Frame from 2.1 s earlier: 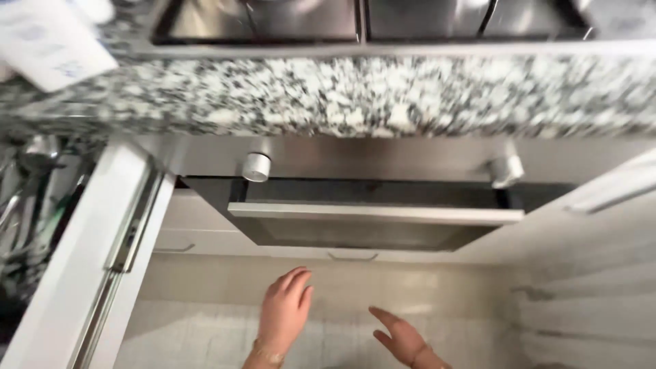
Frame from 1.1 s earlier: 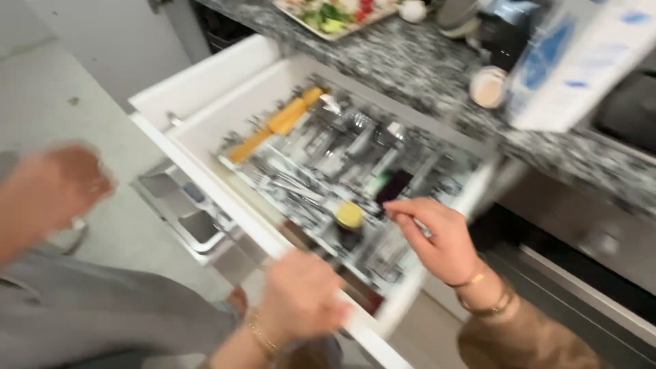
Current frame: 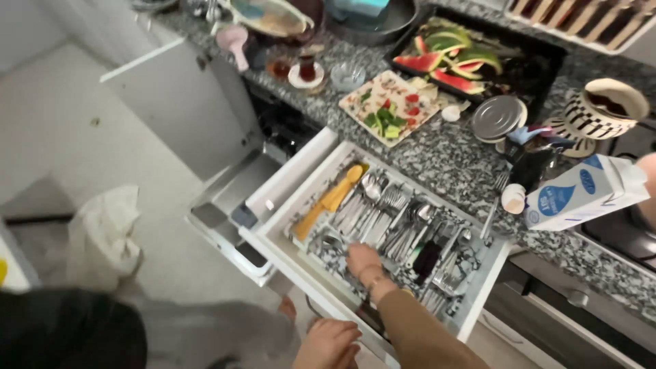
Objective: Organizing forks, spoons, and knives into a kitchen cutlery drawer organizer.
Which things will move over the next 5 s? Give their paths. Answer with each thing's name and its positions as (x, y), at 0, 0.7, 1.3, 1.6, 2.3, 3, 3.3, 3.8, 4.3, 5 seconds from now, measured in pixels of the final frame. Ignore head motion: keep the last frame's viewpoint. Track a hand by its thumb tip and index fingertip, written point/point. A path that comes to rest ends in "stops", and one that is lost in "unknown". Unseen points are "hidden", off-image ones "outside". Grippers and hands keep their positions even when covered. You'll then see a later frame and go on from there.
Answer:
yellow lighter: hidden hidden hidden hidden hidden hidden hidden hidden (426, 232) outside
metal fork: (346, 247) (389, 240) (379, 242) (380, 245) (383, 243) hidden hidden hidden hidden hidden
left hand: (355, 348)/(357, 335) (308, 255)/(308, 255) (380, 235)/(375, 236) (381, 240)/(378, 240) (374, 236)/(374, 235) (373, 208)/(368, 208) (366, 200)/(367, 200) (364, 204)/(370, 196) (395, 261)/(408, 257) outside
right hand: (349, 257)/(352, 256) (378, 241)/(377, 246) (381, 252)/(389, 244) (380, 249)/(386, 243) (384, 249)/(395, 238) (387, 252)/(394, 242) (388, 265)/(389, 260) (389, 261)/(388, 258) (425, 250)/(419, 246) outside

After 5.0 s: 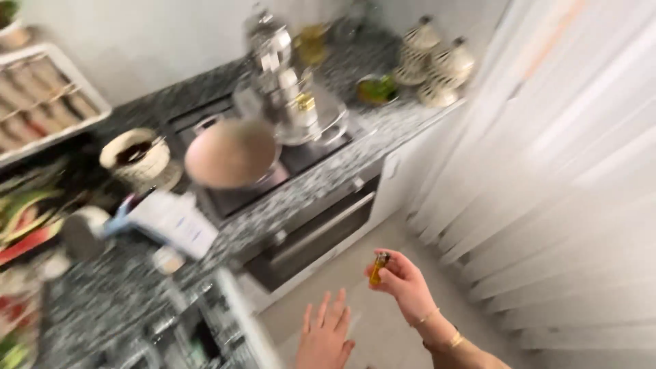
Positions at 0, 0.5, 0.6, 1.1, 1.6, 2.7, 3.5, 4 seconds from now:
yellow lighter: (378, 269) (450, 148) (450, 112) (449, 43) (449, 88) (441, 36) hidden hidden
left hand: (352, 348)/(348, 311) (391, 234)/(389, 210) (394, 210)/(392, 191) (420, 111)/(417, 90) (430, 96)/(425, 79) (390, 116)/(384, 102) (296, 305)/(274, 308) outside
right hand: (381, 266)/(373, 251) (444, 168)/(443, 160) (446, 133)/(445, 126) (450, 61)/(454, 56) (452, 104)/(453, 107) (392, 119)/(388, 115) (301, 282)/(281, 281) outside

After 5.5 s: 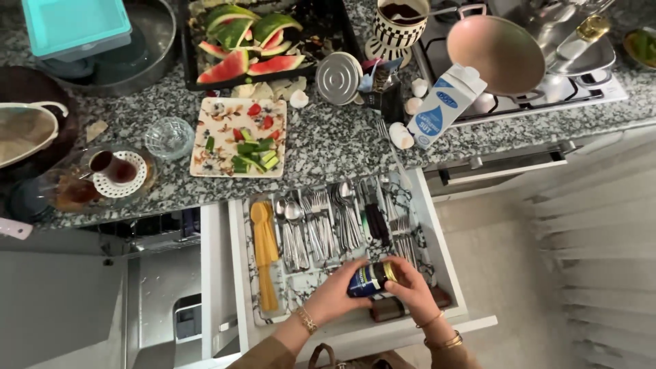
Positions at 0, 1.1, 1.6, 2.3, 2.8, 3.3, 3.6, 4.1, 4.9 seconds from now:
small dark jar with gold lid: (371, 279) (310, 333) (297, 341) (318, 343) (318, 341) (299, 308) (315, 306) (474, 309) outside
left hand: (371, 305)/(366, 261) (298, 333)/(296, 333) (299, 323)/(297, 325) (300, 340)/(302, 342) (299, 342)/(306, 330) (318, 326)/(305, 296) (332, 321)/(316, 290) (482, 325)/(475, 288) outside
right hand: (387, 282)/(385, 260) (322, 341)/(321, 318) (306, 353)/(300, 328) (340, 347)/(319, 331) (332, 345)/(325, 323) (346, 318)/(341, 305) (339, 330)/(333, 289) (445, 325)/(456, 283) outside

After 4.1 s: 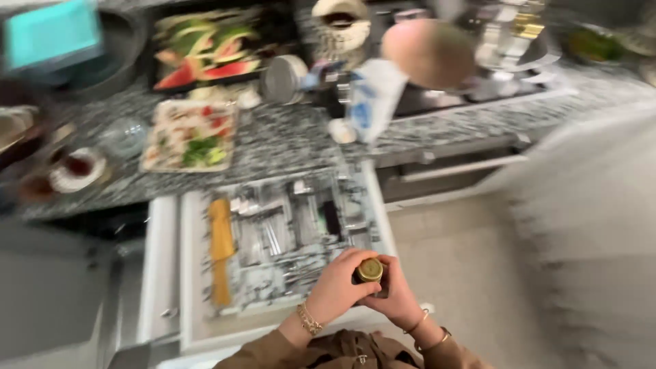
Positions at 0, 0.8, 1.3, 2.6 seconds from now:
small dark jar with gold lid: (369, 274) (571, 241) outside outside
left hand: (377, 288)/(374, 255) (597, 257)/(593, 229) outside/(651, 129) outside
right hand: (359, 295)/(372, 254) (555, 268)/(560, 230) outside outside

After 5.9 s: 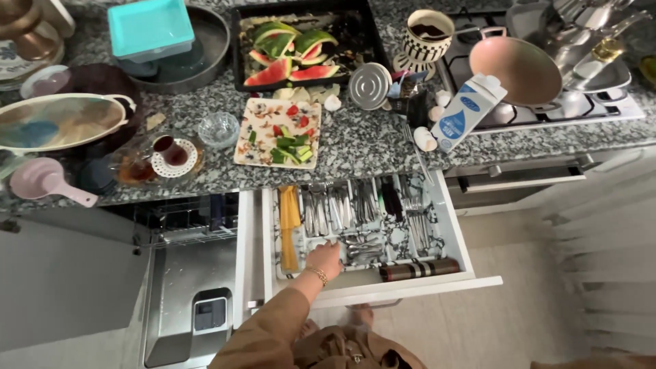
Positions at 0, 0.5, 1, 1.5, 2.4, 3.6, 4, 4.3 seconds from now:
brown plaid case: (419, 270) (419, 270) (419, 270) (415, 273) (405, 279) (315, 286) (320, 285) (320, 280)
left hand: (340, 265)/(336, 252) (337, 272)/(336, 260) (334, 285)/(332, 275) (328, 287)/(329, 291) (389, 283)/(381, 280) (330, 300)/(320, 292) (343, 297)/(342, 287) (338, 295)/(335, 287)
right hand: outside/(439, 345) (373, 260)/(375, 238) (366, 281)/(362, 265) (374, 288)/(368, 273) (409, 256)/(425, 260) (363, 242)/(360, 234) (400, 187)/(401, 179) (433, 139)/(449, 120)

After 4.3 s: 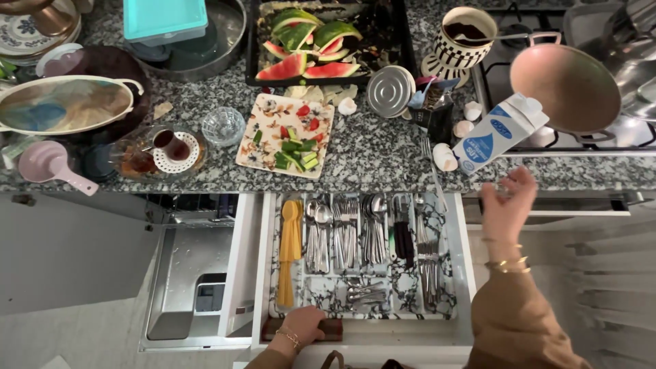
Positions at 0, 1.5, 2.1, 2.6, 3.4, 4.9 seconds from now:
brown plaid case: (302, 329) (284, 331) stops
white cutlery drawer: (364, 272) (351, 272) (350, 277) (352, 280) (354, 266) (354, 266)
left hand: (321, 337)/(319, 326) outside/(243, 325) outside/(246, 321) (287, 345)/(272, 325) (328, 259)/(318, 231) (327, 266)/(319, 240)
right hand: (480, 189)/(511, 170) (406, 361)/(395, 340) (402, 362)/(393, 343) (386, 351)/(396, 347) (336, 251)/(340, 223) (329, 232)/(333, 232)

